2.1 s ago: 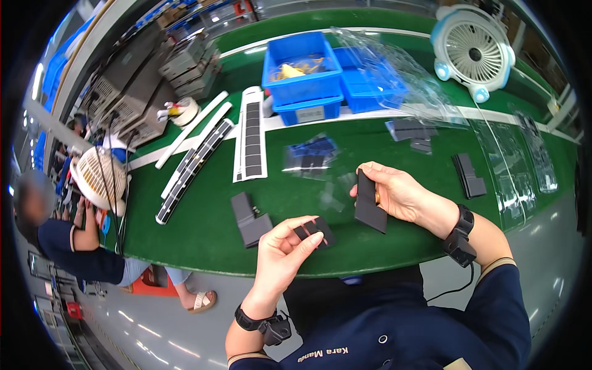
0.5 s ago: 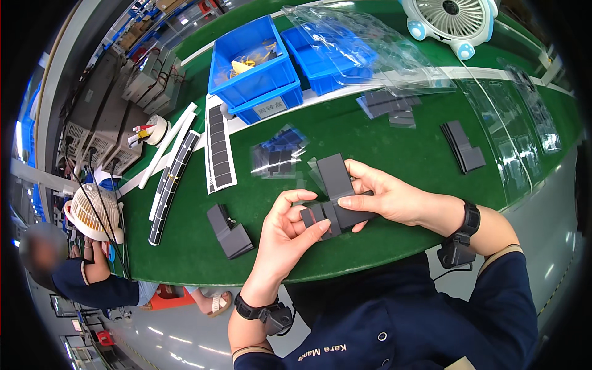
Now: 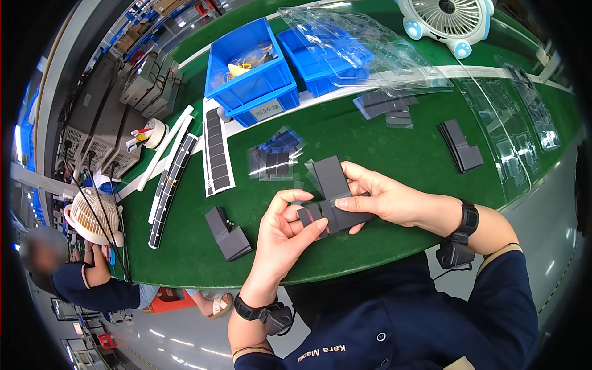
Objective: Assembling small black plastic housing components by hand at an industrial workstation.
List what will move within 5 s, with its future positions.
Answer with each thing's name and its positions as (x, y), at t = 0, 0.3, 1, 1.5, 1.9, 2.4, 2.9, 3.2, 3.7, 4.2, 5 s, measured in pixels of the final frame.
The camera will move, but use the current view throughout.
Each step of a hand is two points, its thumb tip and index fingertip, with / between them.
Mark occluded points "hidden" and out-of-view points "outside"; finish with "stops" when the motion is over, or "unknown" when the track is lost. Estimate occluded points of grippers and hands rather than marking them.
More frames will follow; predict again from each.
small clear sheet of black stickers: (315, 218) (315, 218) (315, 217) (315, 216) (318, 230) (318, 230) (316, 228) (314, 229) (314, 228) (317, 231) (300, 214)
left hand: (323, 223)/(309, 197) (323, 223)/(309, 197) (323, 222)/(309, 196) (324, 221)/(310, 196) (323, 216)/(320, 209) (320, 215)/(320, 215) (320, 221)/(318, 215) (319, 221)/(319, 216) (320, 218)/(319, 216) (317, 217)/(318, 215) (309, 212)/(312, 221)
right hand: (338, 200)/(322, 179) (338, 200)/(322, 179) (336, 207)/(321, 179) (337, 227)/(323, 180) (334, 226)/(324, 184) (335, 229)/(322, 187) (337, 231)/(321, 179) (334, 234)/(322, 182) (335, 235)/(322, 185) (333, 228)/(318, 188) (335, 223)/(330, 195)

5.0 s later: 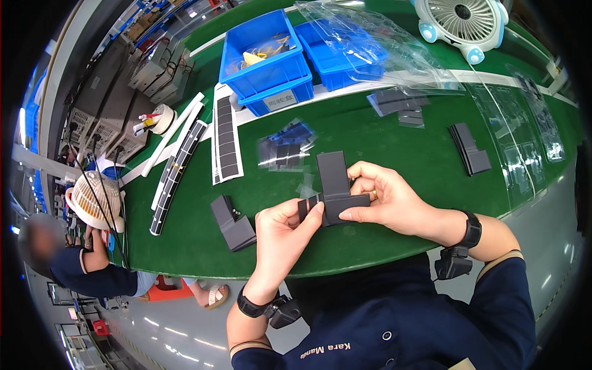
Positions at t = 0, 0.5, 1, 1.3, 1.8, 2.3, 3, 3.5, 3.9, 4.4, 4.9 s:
black L-shaped housing piece: (339, 190) (340, 187) (338, 188) (337, 191) (337, 198) (375, 247) (370, 261) (370, 275) (367, 282) (361, 273) (363, 274)
small clear sheet of black stickers: (310, 206) (296, 206) (293, 203) stops
left hand: (319, 205)/(320, 214) (309, 211)/(303, 190) (309, 192)/(322, 208) (306, 192)/(322, 209) (312, 197)/(336, 200) (334, 253)/(336, 255) (334, 266)/(342, 266) (334, 296)/(339, 274) (339, 295)/(337, 285) (319, 294)/(324, 271) (329, 284)/(326, 277)
right hand: (344, 217)/(341, 189) (345, 211)/(337, 186) (341, 215)/(336, 189) (342, 217)/(336, 194) (341, 220)/(334, 199) (360, 237)/(362, 234) (358, 243)/(361, 245) (356, 261)/(359, 260) (355, 268)/(357, 264) (352, 259)/(359, 258) (348, 256)/(357, 255)

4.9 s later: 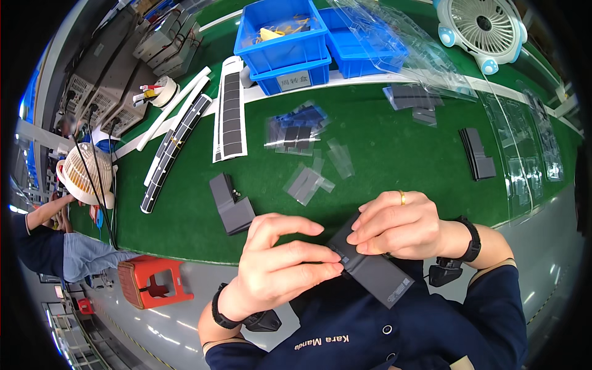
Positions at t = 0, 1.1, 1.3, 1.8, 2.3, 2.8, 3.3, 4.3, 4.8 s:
black L-shaped housing piece: (372, 267) (375, 276) (380, 264) (381, 273) (384, 254) (382, 259) (373, 269) (382, 258) (382, 255)
left hand: (335, 276)/(334, 268) (344, 269)/(342, 261) (334, 275)/(332, 252) (347, 282)/(342, 272) (337, 283)/(345, 291) (340, 265)/(349, 269) (343, 276)/(355, 278) (319, 251)/(331, 247) (326, 244)/(336, 250)
right hand: (357, 247)/(367, 247) (368, 258)/(367, 259) (378, 242)/(372, 250) (375, 251)/(369, 258) (376, 244)/(373, 244) (372, 247)/(371, 247) (367, 259)/(369, 259) (365, 255)/(353, 265) (374, 257)/(370, 262)

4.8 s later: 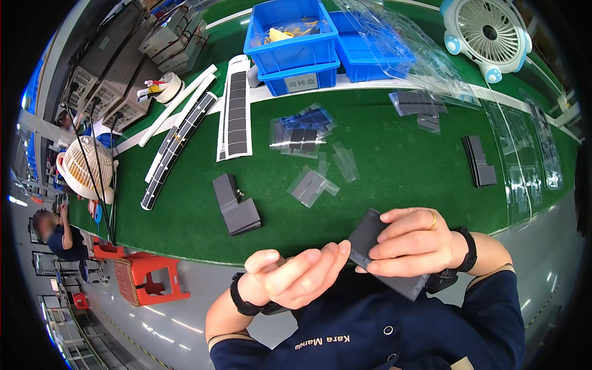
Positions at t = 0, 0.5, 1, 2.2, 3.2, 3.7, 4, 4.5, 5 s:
black L-shaped housing piece: (385, 259) (368, 209) (362, 213) (389, 195) (477, 164) (473, 162) (469, 163) (464, 163) (464, 159)
small clear sheet of black stickers: (308, 187) (308, 187) (308, 187) (308, 187) (313, 183) (301, 185) (310, 179) (299, 178) (307, 193)
left hand: (330, 247)/(340, 253) (341, 224)/(339, 229) (341, 214)/(342, 215) (319, 206)/(328, 205) (308, 195)/(306, 174) (303, 197)/(308, 147) (310, 192)/(316, 148) (310, 182)/(310, 164) (322, 191)/(316, 188)
right hand: (377, 261)/(373, 266) (380, 170)/(357, 182) (366, 191)/(356, 185) (376, 168)/(368, 156) (467, 160)/(467, 136) (462, 153)/(466, 125) (458, 168)/(473, 122) (454, 165)/(461, 132) (461, 167)/(466, 137)

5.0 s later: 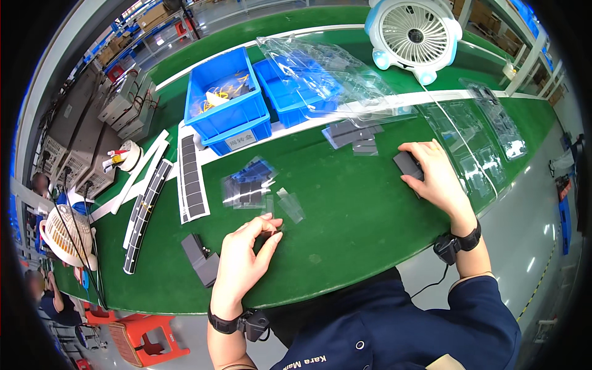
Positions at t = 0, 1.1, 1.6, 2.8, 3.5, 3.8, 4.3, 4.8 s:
black L-shaped housing piece: (409, 169) (424, 167) stops
small clear sheet of black stickers: (264, 240) (266, 237) (271, 233) (213, 242) (190, 307) (217, 289) (266, 250) (263, 248)
black L-shaped housing piece: (201, 260) (201, 260) (201, 260) hidden (195, 267) (249, 237) (279, 229) (278, 230)
left hand: (276, 236)/(270, 234) (275, 233)/(269, 233) (269, 235)/(267, 224) (212, 252)/(194, 227) (188, 309)/(182, 303) (223, 297)/(205, 278) (268, 255)/(252, 233) (268, 253)/(251, 232)
right hand: (407, 178)/(405, 150) (411, 163)/(416, 127) (414, 156)/(422, 122) (291, 209)/(277, 194) (214, 277)/(176, 246) (243, 226)/(236, 227) (276, 230)/(262, 213) (275, 230)/(260, 210)

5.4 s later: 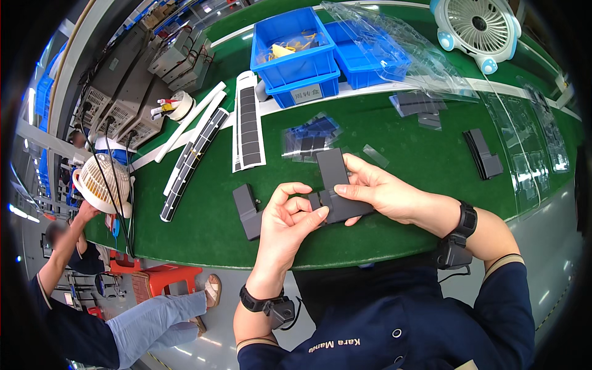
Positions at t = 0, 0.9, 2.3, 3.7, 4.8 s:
small clear sheet of black stickers: (318, 204) (318, 205) (318, 213) hidden (263, 201)
left hand: (324, 210)/(309, 189) (324, 211)/(309, 189) (321, 201)/(318, 198) (290, 205)/(287, 177) (306, 185)/(331, 179)
right hand: (336, 185)/(321, 167) (336, 185)/(322, 167) (336, 219)/(324, 167) (336, 202)/(332, 179) (336, 208)/(323, 182)

